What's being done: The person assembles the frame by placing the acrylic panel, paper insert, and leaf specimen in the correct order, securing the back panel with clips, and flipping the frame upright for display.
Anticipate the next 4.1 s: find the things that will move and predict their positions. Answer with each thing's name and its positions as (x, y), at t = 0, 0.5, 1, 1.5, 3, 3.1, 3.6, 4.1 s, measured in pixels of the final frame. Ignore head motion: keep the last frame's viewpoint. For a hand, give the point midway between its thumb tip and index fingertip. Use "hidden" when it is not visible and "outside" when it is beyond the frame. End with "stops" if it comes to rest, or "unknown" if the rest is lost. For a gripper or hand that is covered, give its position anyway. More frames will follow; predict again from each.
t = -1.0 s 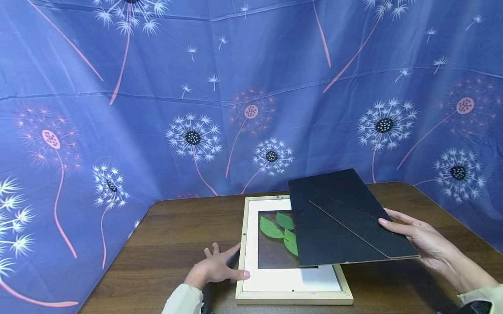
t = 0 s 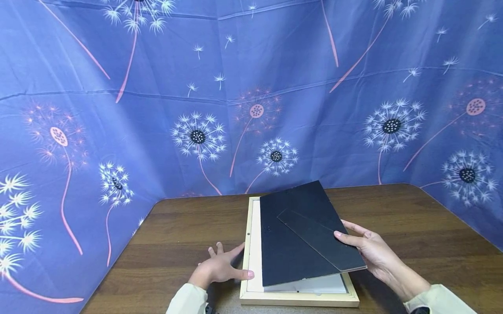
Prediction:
black back panel with stand: (303, 234) (297, 236) (291, 238) stops
right hand: (344, 229) (337, 233) (331, 239) (331, 245) (324, 251) (323, 250) (310, 262) (306, 273)

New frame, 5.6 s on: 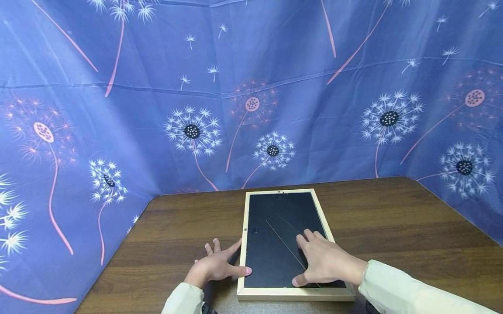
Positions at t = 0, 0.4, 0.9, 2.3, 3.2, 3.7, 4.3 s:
right hand: (301, 265) (302, 270) (311, 243) (333, 236) (331, 238) (329, 234) (321, 218)

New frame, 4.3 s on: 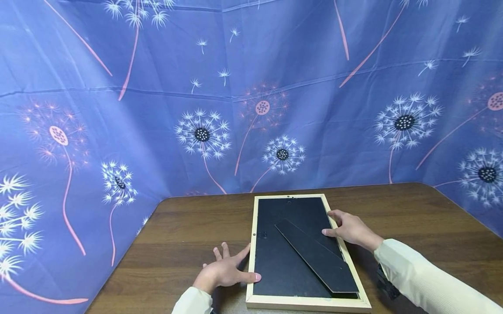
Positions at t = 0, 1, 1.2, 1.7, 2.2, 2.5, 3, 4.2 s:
black back panel with stand: (299, 243) (299, 243) (299, 243) (300, 244) (312, 245) stops
light wooden picture frame: (299, 246) (299, 246) (298, 245) (300, 246) (312, 247) stops
right hand: (333, 224) (332, 227) (331, 228) (334, 228) (345, 228) (347, 228) (344, 225) (314, 206)

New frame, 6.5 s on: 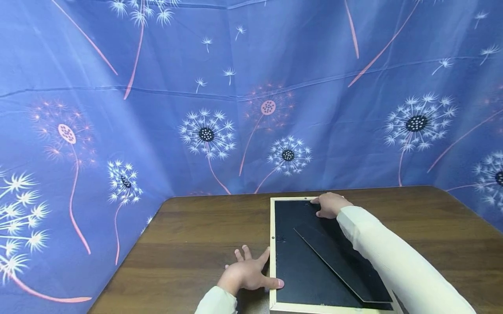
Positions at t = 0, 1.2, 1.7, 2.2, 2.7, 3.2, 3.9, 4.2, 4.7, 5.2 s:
right hand: (321, 211) (305, 228) (293, 224) (290, 225) (289, 224) (289, 226) (289, 225) (288, 225) (290, 222) (289, 220)

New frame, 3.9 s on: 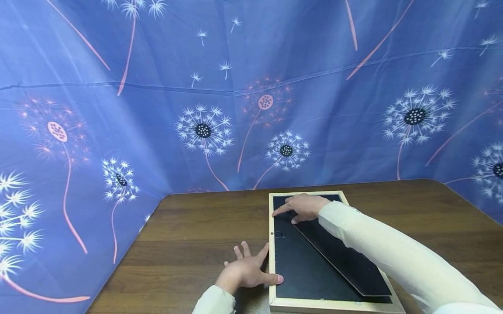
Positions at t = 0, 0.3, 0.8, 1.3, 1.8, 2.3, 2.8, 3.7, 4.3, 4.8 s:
right hand: (288, 221) (287, 221) (289, 218) (288, 216) (287, 213) (288, 213) (292, 207) (295, 224) (296, 243) (290, 249)

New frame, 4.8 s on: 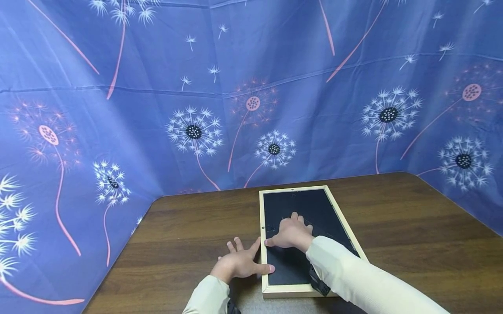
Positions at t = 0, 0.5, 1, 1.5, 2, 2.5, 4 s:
right hand: (280, 240) (281, 242) (284, 238) (284, 236) (284, 235) (285, 234) (340, 206)

